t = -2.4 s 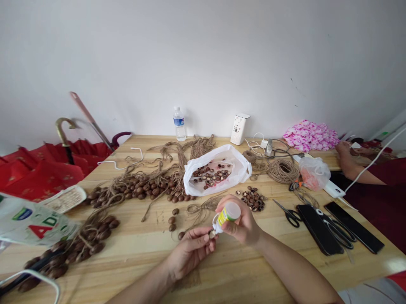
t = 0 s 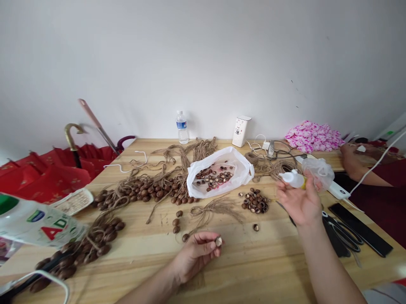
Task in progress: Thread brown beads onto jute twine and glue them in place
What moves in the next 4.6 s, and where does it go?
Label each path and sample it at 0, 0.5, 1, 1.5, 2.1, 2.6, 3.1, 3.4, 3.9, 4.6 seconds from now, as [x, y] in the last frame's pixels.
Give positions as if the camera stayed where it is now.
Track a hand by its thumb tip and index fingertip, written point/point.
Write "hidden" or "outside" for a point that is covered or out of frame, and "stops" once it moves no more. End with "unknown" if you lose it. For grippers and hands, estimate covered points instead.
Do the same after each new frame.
small glue bottle with yellow label: [296, 179] [301, 217] [292, 222] stops
brown bead shell half: [219, 241] [226, 263] [224, 252] [223, 248] [217, 236] [214, 229] stops
left hand: [217, 246]/[218, 238] [224, 265]/[224, 256] [223, 255]/[223, 248] [221, 252]/[221, 245] [216, 238]/[216, 232] [211, 232]/[212, 225] stops
right hand: [309, 177]/[291, 177] [306, 221]/[300, 214] [281, 224]/[291, 215] [275, 236]/[272, 233] [227, 232]/[225, 234] [219, 235]/[222, 236] [214, 216]/[215, 220] [215, 225]/[217, 226] [220, 214]/[221, 218] [216, 222]/[217, 224]

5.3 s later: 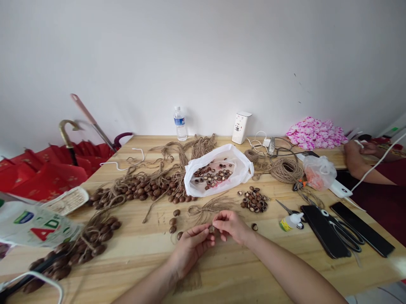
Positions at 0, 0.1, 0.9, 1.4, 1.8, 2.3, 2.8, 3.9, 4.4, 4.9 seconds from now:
brown bead shell half: [254, 226] [254, 226] [254, 226] [254, 226] [254, 226] [254, 226] hidden [242, 220] [225, 227] [221, 230]
right hand: [213, 223]/[215, 224] [213, 223]/[215, 224] [211, 224]/[214, 225] [211, 224]/[214, 224] [211, 225]/[215, 224] [213, 225]/[216, 224] [218, 218]/[221, 218] [238, 224]/[237, 225] [221, 235]/[217, 226] [217, 236]/[210, 236]

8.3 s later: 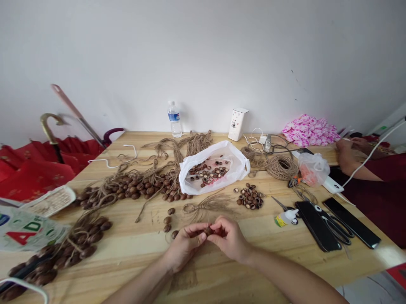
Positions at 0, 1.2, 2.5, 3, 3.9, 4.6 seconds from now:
right hand: [208, 236]/[213, 234] [213, 233]/[212, 232] [209, 235]/[210, 225] [209, 235]/[210, 226] [210, 235]/[210, 226] [210, 233]/[209, 230]

